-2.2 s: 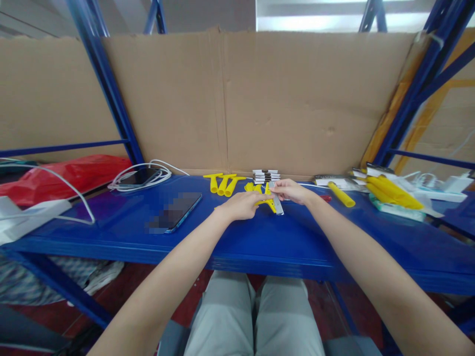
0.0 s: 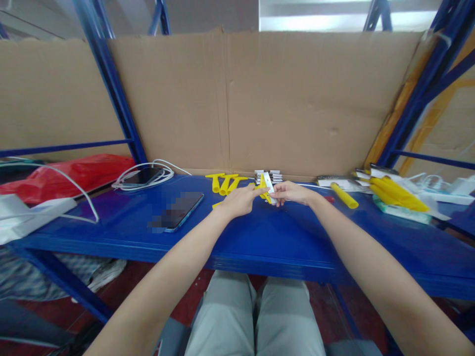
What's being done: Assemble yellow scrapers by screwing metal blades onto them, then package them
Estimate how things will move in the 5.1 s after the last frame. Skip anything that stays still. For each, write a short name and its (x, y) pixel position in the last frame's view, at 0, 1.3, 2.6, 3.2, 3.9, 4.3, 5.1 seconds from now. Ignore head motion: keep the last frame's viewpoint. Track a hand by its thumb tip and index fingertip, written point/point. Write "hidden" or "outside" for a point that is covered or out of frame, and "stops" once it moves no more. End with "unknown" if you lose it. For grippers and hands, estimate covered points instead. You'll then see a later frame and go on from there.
yellow scraper handle: (249, 197) (255, 201) (249, 197) (247, 197) (238, 203) stops
metal scraper blade: (269, 187) (277, 199) (268, 183) (266, 183) (256, 200) stops
left hand: (252, 197)/(267, 188) (257, 203)/(273, 198) (252, 196)/(267, 187) (251, 195)/(265, 186) (238, 207)/(257, 202) (247, 206)/(257, 205) (249, 206)/(259, 205)
right hand: (268, 197)/(272, 199) (269, 188)/(275, 191) (267, 194)/(272, 195) (266, 188)/(271, 193) (281, 203)/(280, 204) (291, 205)/(290, 205) (258, 196)/(262, 195)

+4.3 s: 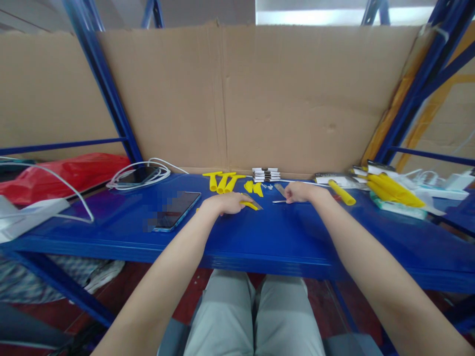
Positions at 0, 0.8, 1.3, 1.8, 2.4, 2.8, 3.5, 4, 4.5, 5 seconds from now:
yellow clamp plate: (258, 189) (257, 188) (259, 186) (266, 177) (265, 183) (260, 196) (261, 196) (262, 190) stops
right hand: (289, 202)/(288, 203) (256, 194)/(260, 193) (265, 184)/(266, 184) (272, 172)/(273, 175) (267, 180)/(266, 180) (260, 196)/(259, 195) (259, 194)/(264, 194) (263, 190)/(262, 191) stops

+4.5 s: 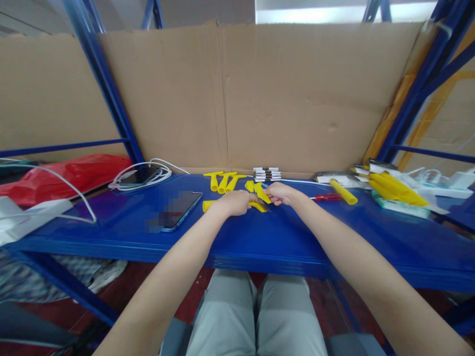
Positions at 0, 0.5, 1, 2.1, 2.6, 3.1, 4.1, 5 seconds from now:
yellow scraper handle: (240, 204) (241, 203) (240, 203) (238, 203) (239, 203) (239, 195) stops
metal scraper blade: (261, 203) (263, 202) (262, 203) (261, 203) (261, 202) (262, 190) stops
yellow clamp plate: (262, 195) (263, 191) (271, 197) hidden hidden (274, 201) stops
left hand: (250, 207)/(260, 202) (249, 206)/(253, 196) (248, 206)/(248, 204) (245, 206)/(247, 205) (245, 206)/(247, 204) (245, 196)/(250, 191) (246, 192)/(259, 183) (248, 196)/(261, 190)
right hand: (263, 193)/(266, 192) (264, 190)/(265, 190) (271, 197)/(271, 198) (256, 205)/(264, 204) (258, 202)/(262, 203) (258, 189)/(266, 192) (258, 184)/(264, 187) (262, 196)/(266, 196)

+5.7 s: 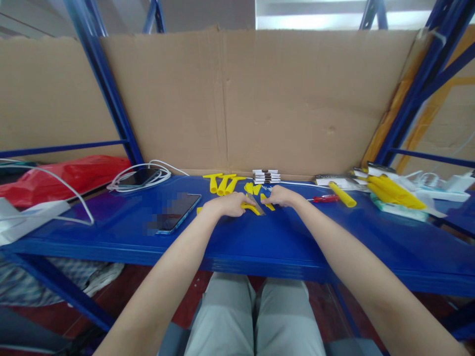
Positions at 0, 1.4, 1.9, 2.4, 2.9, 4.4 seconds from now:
yellow scraper handle: (236, 206) (246, 203) (247, 202) (239, 203) (236, 205) (242, 201)
metal scraper blade: (255, 204) (270, 202) (269, 200) (260, 200) (256, 204) (263, 199)
yellow clamp plate: (267, 203) hidden hidden (269, 203) (268, 201) (261, 188)
left hand: (243, 209)/(258, 207) (254, 208)/(268, 203) (253, 205)/(269, 202) (247, 205)/(262, 202) (244, 209)/(261, 210) (250, 201)/(262, 197)
right hand: (261, 202)/(271, 205) (264, 187)/(264, 187) (262, 190)/(267, 190) (267, 190)/(273, 195) (261, 205)/(270, 204) (262, 187)/(260, 188)

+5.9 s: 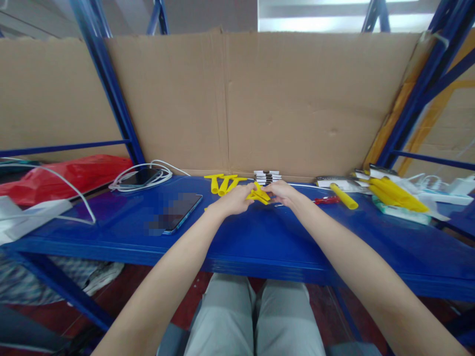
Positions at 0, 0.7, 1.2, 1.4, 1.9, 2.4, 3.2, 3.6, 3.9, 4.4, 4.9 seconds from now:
yellow clamp plate: (262, 192) (262, 194) (263, 197) (262, 200) (263, 201) (263, 206) (264, 207) (266, 207) stops
left hand: (251, 200)/(257, 191) (252, 199)/(258, 195) (252, 200)/(258, 197) (252, 201)/(262, 192) (253, 205)/(261, 201) (253, 209)/(260, 204) (254, 209)/(260, 205) (255, 210)/(261, 205) (256, 211)/(264, 206) (258, 210)/(267, 205) (258, 210)/(268, 205)
right hand: (260, 190)/(261, 188) (260, 193)/(264, 190) (262, 195)/(258, 190) (262, 195)/(257, 188) (276, 188)/(272, 181) (272, 193)/(264, 189) (270, 193)/(265, 194) (271, 199)/(266, 200) (271, 192)/(269, 193) (266, 198)/(265, 198) (266, 196)/(265, 197)

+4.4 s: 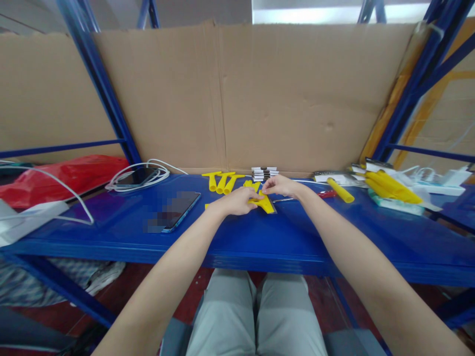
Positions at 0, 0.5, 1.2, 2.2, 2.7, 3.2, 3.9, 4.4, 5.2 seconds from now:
metal scraper blade: (272, 205) (273, 205) (272, 205) (272, 204) (272, 204) (273, 203) (273, 200) (272, 199) (271, 195)
left hand: (256, 206)/(265, 201) (256, 206)/(266, 201) (256, 206)/(265, 201) (256, 206)/(266, 200) (256, 206)/(266, 201) (256, 202)/(264, 197) (255, 200)/(264, 197) (252, 200)/(261, 187) (255, 194)/(260, 185)
right hand: (264, 194)/(263, 194) (264, 192)/(262, 193) (265, 193)/(263, 194) (264, 193)/(262, 191) (265, 193)/(263, 193) (264, 188)/(265, 182) (263, 192)/(259, 178) stops

